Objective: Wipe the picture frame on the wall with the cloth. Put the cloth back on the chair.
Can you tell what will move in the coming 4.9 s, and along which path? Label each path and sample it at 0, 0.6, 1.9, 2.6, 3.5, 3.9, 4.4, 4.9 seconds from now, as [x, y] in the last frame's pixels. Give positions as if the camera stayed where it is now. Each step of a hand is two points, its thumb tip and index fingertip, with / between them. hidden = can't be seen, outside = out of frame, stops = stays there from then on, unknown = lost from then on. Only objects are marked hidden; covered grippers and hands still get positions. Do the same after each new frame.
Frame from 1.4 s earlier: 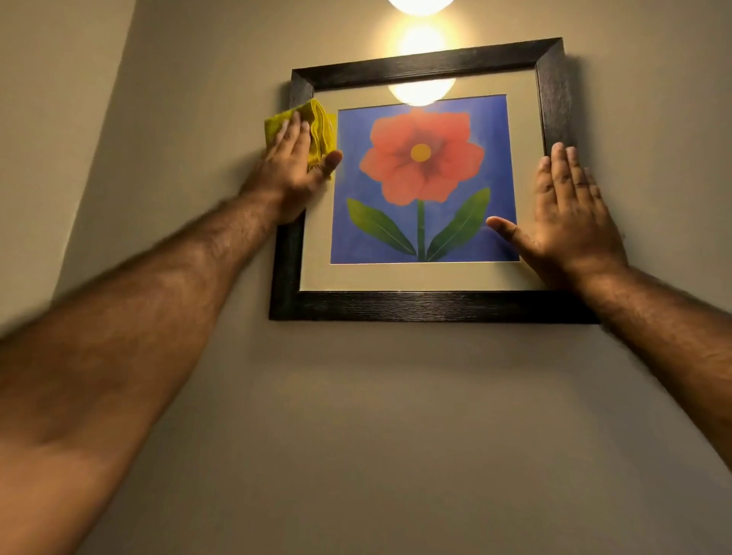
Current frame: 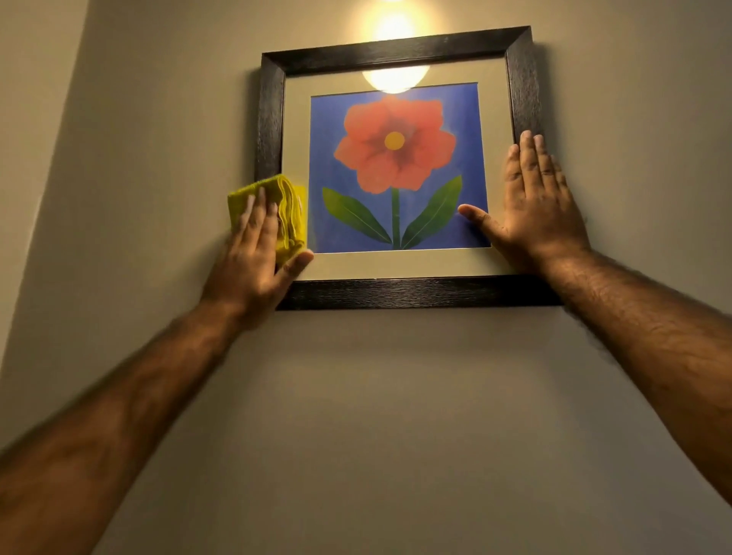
folded yellow cloth: [270, 215] [276, 115] [270, 201] [268, 207] [83, 258] outside hidden hidden
left hand: [306, 252]/[270, 204] [312, 139]/[273, 108] [289, 218]/[272, 190] [264, 197]/[239, 193] [44, 250]/[33, 240] outside unknown
right hand: [467, 205]/[525, 144] [467, 206]/[525, 145] [467, 204]/[524, 146] [471, 211]/[527, 154] [72, 295]/[132, 273] outside unknown

